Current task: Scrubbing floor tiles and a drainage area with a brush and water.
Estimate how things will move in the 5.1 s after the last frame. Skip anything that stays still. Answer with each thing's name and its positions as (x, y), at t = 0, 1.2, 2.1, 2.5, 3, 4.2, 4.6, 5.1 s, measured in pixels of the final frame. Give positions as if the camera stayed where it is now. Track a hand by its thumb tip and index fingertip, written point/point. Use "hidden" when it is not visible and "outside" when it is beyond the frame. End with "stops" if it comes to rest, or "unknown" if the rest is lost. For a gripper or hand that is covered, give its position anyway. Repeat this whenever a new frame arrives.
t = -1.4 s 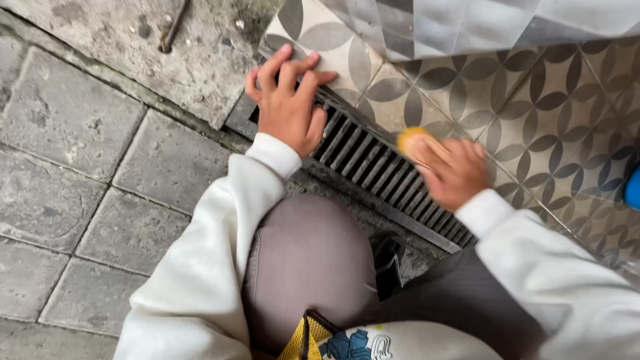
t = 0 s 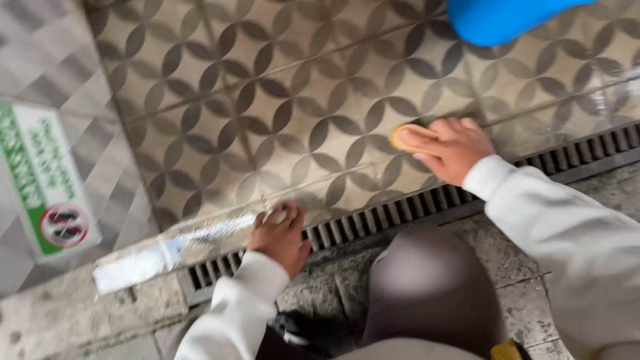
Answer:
orange scrub brush with yellow bristles: (420, 139) hidden outside stops
blue plastic bucket: (505, 14) (560, 120) (476, 182) (499, 191) (512, 214) (483, 190) (403, 184) (417, 182)
left hand: (307, 243)/(300, 206) (352, 237)/(351, 217) (395, 290)/(388, 274) (385, 304)/(379, 289) (383, 308)/(378, 293) (374, 314)/(369, 298) (371, 322)/(365, 310) (365, 321)/(360, 309)
right hand: (418, 158)/(401, 137) (637, 153)/outside (483, 217)/(501, 213) (508, 240)/(527, 231) (517, 246)/(533, 238) (509, 223)/(529, 216) (435, 209)/(445, 202) (457, 219)/(470, 207)

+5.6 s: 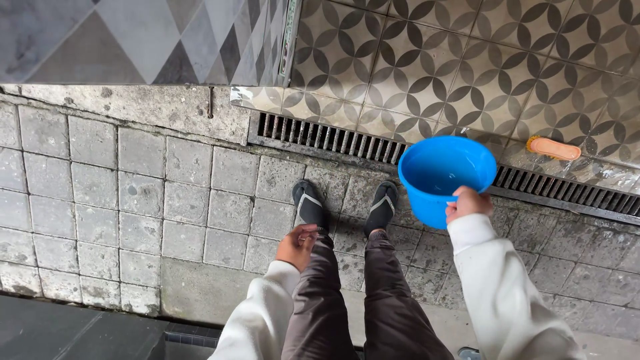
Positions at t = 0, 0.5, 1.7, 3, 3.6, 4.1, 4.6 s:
blue plastic bucket: (446, 178) (444, 117) (484, 122) (497, 133) (480, 213) (472, 139) (490, 169)
left hand: (314, 236)/(314, 228) (320, 229)/(320, 221) (322, 218)/(324, 209) (322, 214)/(321, 206) (317, 216)/(317, 207) (316, 218)/(316, 209) (310, 217)/(312, 208)
right hand: (457, 194)/(470, 186) (455, 161)/(467, 164) (485, 161)/(497, 161) (502, 173)/(517, 174) (498, 227)/(502, 229) (492, 171)/(497, 171) (504, 202)/(519, 198)

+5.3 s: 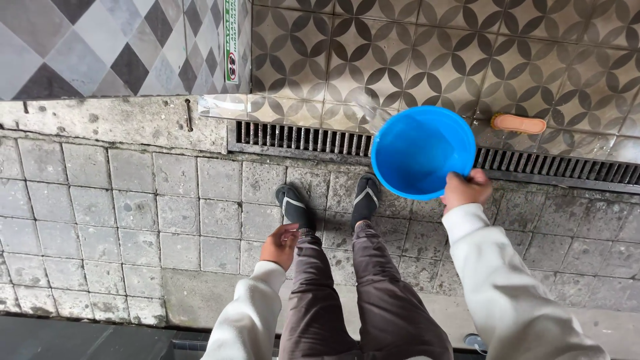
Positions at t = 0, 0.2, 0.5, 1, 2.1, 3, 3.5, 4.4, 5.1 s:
orange scrub brush with yellow bristles: (519, 124) (519, 124) (519, 124) (519, 124) (519, 124) (519, 124) (519, 124) (426, 139) (423, 148)
blue plastic bucket: (423, 153) (425, 151) (440, 184) (473, 181) (542, 126) outside (487, 145) stops
left hand: (296, 235)/(295, 227) (292, 234)/(294, 226) (295, 233)/(296, 225) (296, 236)/(297, 228) (275, 224)/(277, 217) (376, 230)/(371, 224) (392, 184)/(391, 174) (383, 182)/(382, 172) (407, 155)/(404, 131)
right hand: (454, 177)/(456, 176) (449, 181)/(459, 180) (453, 215)/(466, 209) (487, 199)/(492, 202) (537, 191)/(544, 196) outside (537, 126)/(548, 112) (434, 126)/(439, 104) (427, 128)/(430, 122)

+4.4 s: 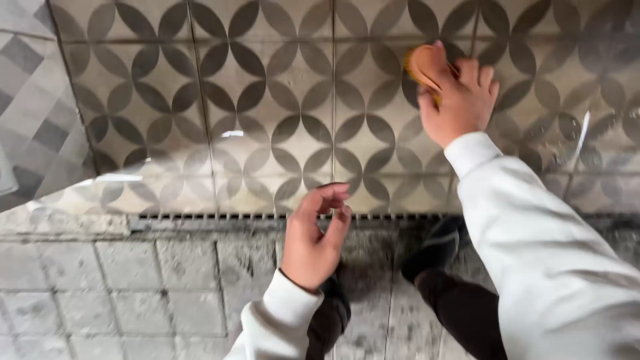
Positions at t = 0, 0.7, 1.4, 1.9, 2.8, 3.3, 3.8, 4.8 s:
orange scrub brush with yellow bristles: (432, 74) (418, 80) (452, 55) (412, 69) (406, 76) (432, 90) (486, 72) (500, 25)
left hand: (343, 204)/(341, 184) (386, 146)/(377, 104) (394, 148)/(375, 100) (397, 148)/(374, 101) (394, 140)/(371, 94) (391, 139)/(368, 91) (391, 140)/(369, 92) (393, 137)/(371, 87)
right hand: (425, 89)/(432, 48) (413, 96)/(418, 84) (450, 67)/(454, 40) (413, 83)/(420, 65) (401, 88)/(403, 49) (428, 106)/(430, 83) (464, 94)/(459, 63) (488, 55)/(489, 26)

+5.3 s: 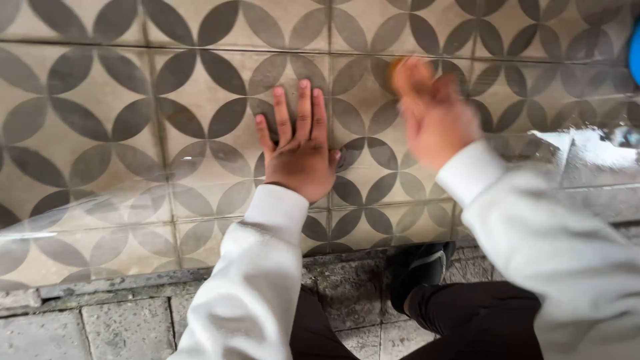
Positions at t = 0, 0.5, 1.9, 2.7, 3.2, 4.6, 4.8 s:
orange scrub brush with yellow bristles: (416, 84) (467, 39) (515, 44) (447, 122) (496, 81) (486, 117) (482, 143)
left hand: (337, 149)/(314, 88) (336, 147)/(311, 84) (337, 141)/(316, 74) (333, 135)/(309, 66) (340, 126)/(317, 58) (416, 176)/(415, 110) (414, 173)/(411, 107)
right hand: (412, 98)/(431, 70) (461, 61)/(491, 38) (501, 64)/(518, 45) (449, 138)/(454, 94) (477, 115)/(493, 67) (475, 133)/(492, 91) (468, 159)/(485, 118)

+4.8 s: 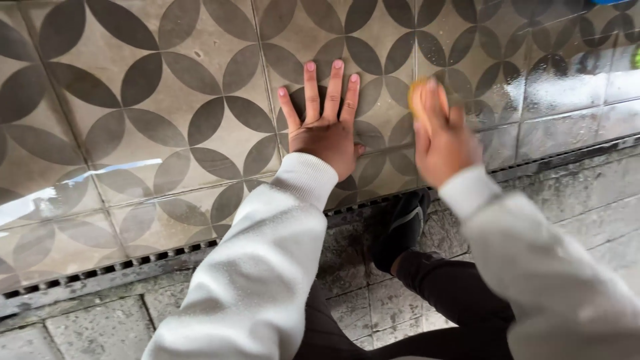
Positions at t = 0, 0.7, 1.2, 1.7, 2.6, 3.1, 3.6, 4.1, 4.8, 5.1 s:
orange scrub brush with yellow bristles: (430, 108) (422, 103) (429, 147) (449, 122) (393, 159) (336, 181) (436, 148) (481, 136) (467, 118) (438, 117)
left hand: (363, 146)/(351, 75) (365, 151)/(354, 77) (367, 151)/(351, 78) (367, 153)/(362, 82) (338, 117)/(324, 71) (340, 114)/(324, 70) (333, 110)/(317, 69) (331, 113)/(310, 69) (363, 128)/(345, 80) (357, 120)/(337, 77)
right hand: (418, 126)/(431, 81) (415, 124)/(426, 76) (418, 166)/(427, 126) (441, 141)/(453, 97) (383, 174)/(385, 156) (332, 200)/(327, 169) (423, 164)/(441, 133) (460, 143)/(479, 118) (456, 122)/(475, 96) (428, 130)/(439, 114)

